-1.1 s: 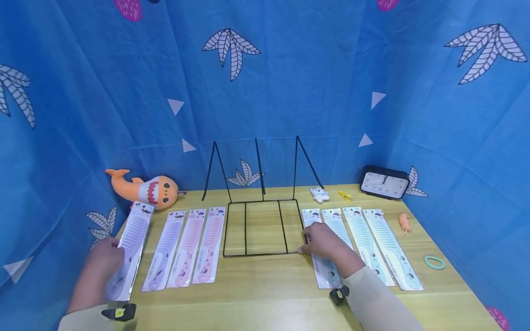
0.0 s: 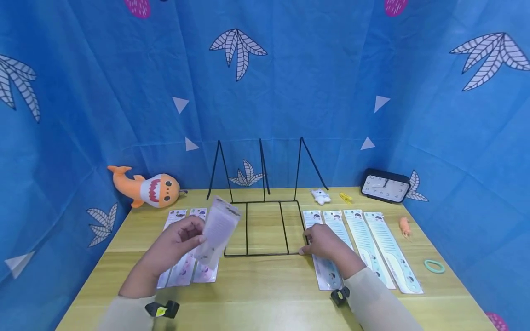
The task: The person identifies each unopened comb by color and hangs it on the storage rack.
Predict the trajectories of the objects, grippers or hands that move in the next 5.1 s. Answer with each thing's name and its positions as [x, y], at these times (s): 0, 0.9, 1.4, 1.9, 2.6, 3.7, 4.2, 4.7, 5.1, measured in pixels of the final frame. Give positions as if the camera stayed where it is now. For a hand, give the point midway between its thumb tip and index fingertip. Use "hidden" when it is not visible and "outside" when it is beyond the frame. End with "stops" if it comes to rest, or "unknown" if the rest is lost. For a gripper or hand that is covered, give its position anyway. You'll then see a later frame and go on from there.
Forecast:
packaged purple comb: [216, 234] [248, 218] [254, 198] [258, 183] [258, 177] [263, 176] stops
left hand: [208, 232] [238, 219] [247, 199] [252, 188] [251, 185] [165, 250] [162, 253] [158, 253] [148, 243]

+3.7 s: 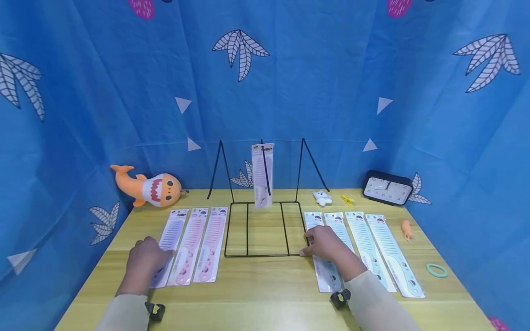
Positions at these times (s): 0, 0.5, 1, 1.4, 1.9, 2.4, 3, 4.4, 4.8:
packaged purple comb: [168, 246] [166, 247] [163, 248] [158, 248] [164, 229] [183, 226] [251, 233] [258, 193] [260, 186]
left hand: [165, 249] [163, 252] [159, 252] [149, 242] [160, 231] [188, 225] [238, 237] [251, 199] [253, 195]

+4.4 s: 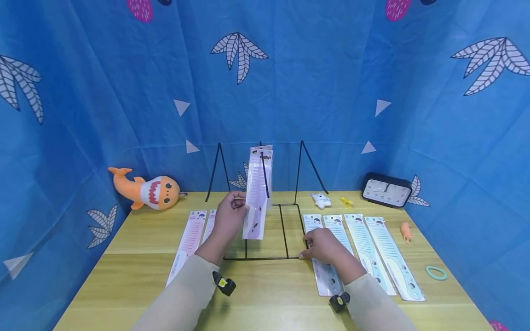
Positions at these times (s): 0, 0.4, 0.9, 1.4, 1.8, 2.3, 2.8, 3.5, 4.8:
packaged purple comb: [257, 196] [259, 188] [261, 184] stops
packaged pink comb: [187, 247] [187, 247] [187, 247] [187, 247] [187, 247] [187, 246] [183, 245] [177, 224] [199, 230]
left hand: [249, 201] [252, 197] [255, 195] [248, 198] [215, 221] [185, 244] [179, 248] [174, 225] [193, 233]

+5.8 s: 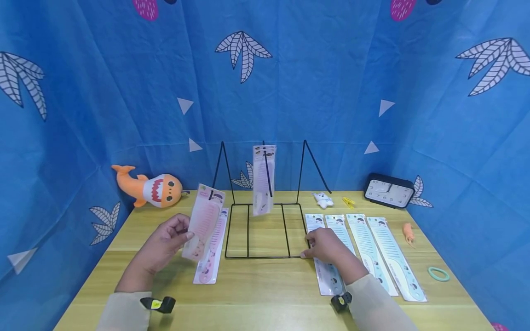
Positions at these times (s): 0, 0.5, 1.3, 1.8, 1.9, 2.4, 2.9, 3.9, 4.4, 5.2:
packaged pink comb: [203, 223] [209, 207] [221, 182] [225, 178] stops
packaged pink comb: [213, 246] [213, 246] [213, 246] [213, 246] [213, 246] [213, 246] [211, 246] [187, 245] [182, 245] [182, 223]
left hand: [197, 228] [202, 211] [215, 192] [222, 188] [222, 188] [215, 198] [216, 232] [185, 240] [177, 235] [177, 222]

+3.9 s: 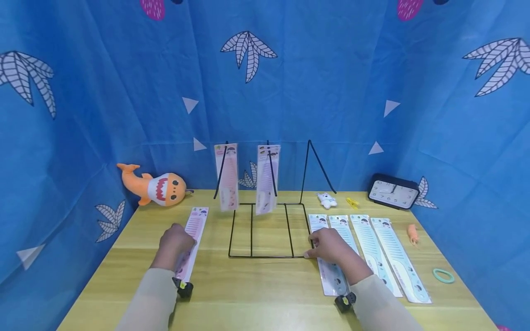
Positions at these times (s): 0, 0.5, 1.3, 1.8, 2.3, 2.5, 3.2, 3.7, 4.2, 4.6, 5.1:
packaged pink comb: [191, 244] [186, 244] [187, 222] [203, 226] [207, 223] [211, 218] [223, 189] [226, 183] stops
left hand: [189, 238] [181, 234] [182, 220] [197, 225] [201, 221] [205, 216] [218, 192] [222, 188] [223, 188] [221, 191] [234, 230]

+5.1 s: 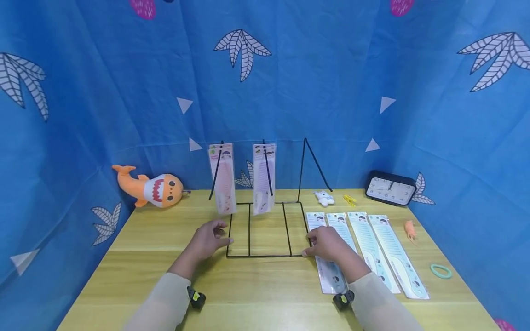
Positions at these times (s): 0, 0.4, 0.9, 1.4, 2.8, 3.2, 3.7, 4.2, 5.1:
packaged light blue comb: [397, 255] [397, 255] [397, 255] [397, 255] [395, 254] [395, 254] [397, 252] [384, 241] [354, 215]
left hand: [232, 230] [236, 240] stops
right hand: [309, 249] [309, 250] [309, 250] [308, 250] [397, 240] [394, 252] [398, 247] unknown

